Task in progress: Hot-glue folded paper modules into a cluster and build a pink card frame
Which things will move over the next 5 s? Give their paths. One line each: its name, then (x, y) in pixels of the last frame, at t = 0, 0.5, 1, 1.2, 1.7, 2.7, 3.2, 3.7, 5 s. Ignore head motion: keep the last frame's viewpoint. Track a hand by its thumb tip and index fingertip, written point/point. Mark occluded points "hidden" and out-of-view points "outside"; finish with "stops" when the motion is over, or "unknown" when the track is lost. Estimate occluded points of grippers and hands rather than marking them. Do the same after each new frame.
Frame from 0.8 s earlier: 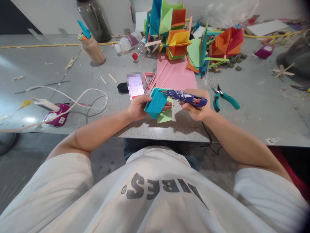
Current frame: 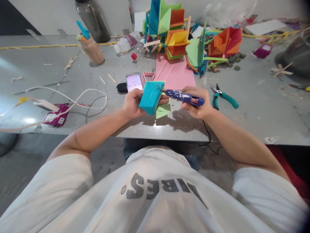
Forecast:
blue hot glue gun: (186, 98) (177, 110) (182, 100) (185, 97) (173, 110) (173, 111) (181, 102) hidden (246, 102)
blue and green folded paper cluster: (152, 98) (151, 96) (152, 98) (152, 98) (152, 95) (149, 93) (147, 91) (147, 92) (149, 95)
light green folded paper module: (164, 111) (164, 111) (164, 111) (164, 111) (164, 111) (164, 111) (164, 111) (164, 111) (162, 95)
left hand: (143, 89)/(160, 88) (143, 88)/(160, 88) (143, 90)/(157, 87) (144, 91)/(160, 88) (145, 89)/(160, 87) (142, 86)/(157, 83) (140, 84)/(156, 81) (139, 85)/(156, 80) (142, 89)/(160, 86)
right hand: (179, 110)/(182, 104) (173, 119)/(183, 114) (175, 108)/(186, 108) (177, 105)/(186, 105) (167, 120)/(172, 116) (167, 117)/(181, 114) (172, 110)/(179, 108) unknown

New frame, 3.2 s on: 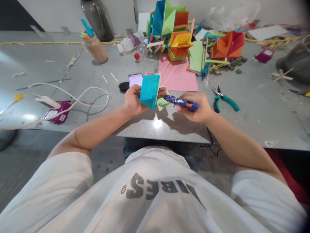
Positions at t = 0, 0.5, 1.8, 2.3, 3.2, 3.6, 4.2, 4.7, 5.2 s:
blue hot glue gun: (183, 103) hidden (247, 106) stops
blue and green folded paper cluster: (150, 91) (149, 92) (151, 95) (152, 92) (154, 91) (154, 92) (156, 94) (158, 98) (156, 102)
light green folded paper module: (162, 103) (162, 103) (167, 96) (169, 91) (172, 90) (167, 90) (167, 92) (168, 98) (164, 104)
left hand: (143, 84)/(159, 82) (142, 85)/(159, 81) (144, 89)/(162, 87) (147, 85)/(158, 86) (164, 100)/(151, 78) (165, 102)/(151, 79) (167, 106)/(153, 81) (168, 111)/(156, 84) (165, 119)/(154, 87)

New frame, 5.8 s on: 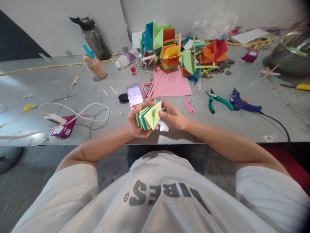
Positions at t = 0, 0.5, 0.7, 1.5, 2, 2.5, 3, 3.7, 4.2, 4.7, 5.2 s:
blue and green folded paper cluster: (147, 117) (158, 98) (157, 99) (158, 102) (159, 101) (160, 104) (160, 107) (169, 93) (174, 87) (167, 91) (169, 106)
light green folded paper module: (154, 116) (159, 101) (158, 102) (159, 105) (159, 104) (160, 107) (162, 112) (170, 95) (175, 89) (168, 94) (170, 107)
left hand: (158, 133)/(136, 111) (155, 115)/(149, 92) (156, 109)/(148, 90) (160, 109)/(149, 97) (159, 105)/(148, 103) (159, 105)/(150, 105) (161, 112)/(157, 108) (150, 99)/(152, 104) (151, 100)/(151, 106) (150, 99)/(149, 106) (161, 108)/(156, 111)
right hand: (157, 114)/(154, 108) (163, 103)/(165, 99) (162, 103)/(169, 102) (163, 102)/(166, 103) (161, 104)/(169, 105) (161, 102)/(171, 105) (159, 105)/(170, 107) (170, 95)/(173, 93) (177, 88)/(181, 89) (169, 94)/(176, 88) (167, 101)/(170, 100)

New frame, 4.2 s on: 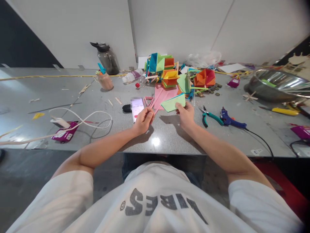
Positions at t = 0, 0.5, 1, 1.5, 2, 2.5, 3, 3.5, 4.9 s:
blue and green folded paper cluster: (173, 102) (167, 105) (167, 118) (167, 119) (161, 123) (156, 117) (159, 117) (162, 111) (162, 112)
light green folded paper module: (173, 104) (168, 108) (168, 119) (167, 121) hidden hidden hidden hidden hidden
left hand: (153, 111)/(152, 117) (152, 110)/(150, 117) (161, 119)/(156, 122) (159, 119)/(158, 115) (165, 129)/(160, 123) (158, 119)/(154, 116) (157, 116)/(152, 117) (153, 115)/(150, 116) (161, 119)/(160, 114)
right hand: (175, 103)/(179, 105) (168, 108)/(174, 103) (166, 114)/(169, 113) (163, 119)/(168, 115) (154, 128)/(166, 126) (158, 122)/(162, 121) (160, 123)/(163, 117) (163, 115)/(168, 111) (159, 123)/(160, 114)

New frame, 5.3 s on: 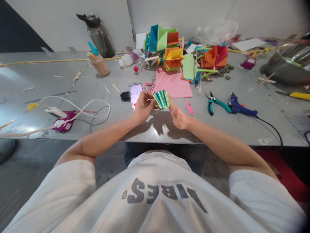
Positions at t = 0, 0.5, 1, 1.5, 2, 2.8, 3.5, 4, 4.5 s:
blue and green folded paper cluster: (161, 100) (158, 105) (159, 109) (159, 107) (160, 96) (171, 84) (157, 96) (164, 99) (164, 101)
left hand: (159, 101)/(152, 97) (161, 113)/(158, 99) (162, 118)/(157, 98) (162, 114)/(151, 99) (160, 105)/(151, 100) (160, 110)/(161, 98) (154, 99)/(154, 99) (157, 109)/(158, 111) (162, 112)/(159, 109)
right hand: (174, 112)/(151, 100) (163, 108)/(163, 94) (166, 111)/(165, 104) (168, 110)/(170, 101) (167, 102)/(175, 98) (174, 94)/(184, 91) (169, 106)/(170, 103) (167, 109)/(179, 98) (163, 114)/(176, 96)

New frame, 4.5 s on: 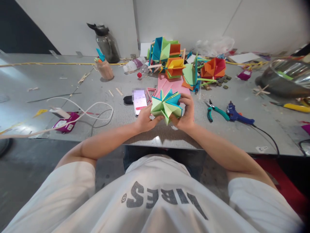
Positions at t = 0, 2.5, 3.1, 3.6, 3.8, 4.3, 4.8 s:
blue and green folded paper cluster: (166, 106) (160, 108) (158, 99) (158, 98) (158, 99) (159, 101) (164, 108)
left hand: (164, 117)/(161, 113) (156, 100)/(158, 100) (156, 101)/(152, 104) (153, 96)/(151, 100) (151, 98)/(149, 100) (152, 111)/(151, 108) (157, 111)/(161, 106)
right hand: (164, 119)/(177, 102) (171, 108)/(175, 99) (166, 115)/(166, 105) (160, 120)/(161, 111) (167, 115)/(169, 109) (174, 117)/(176, 105) (165, 116)/(168, 116)

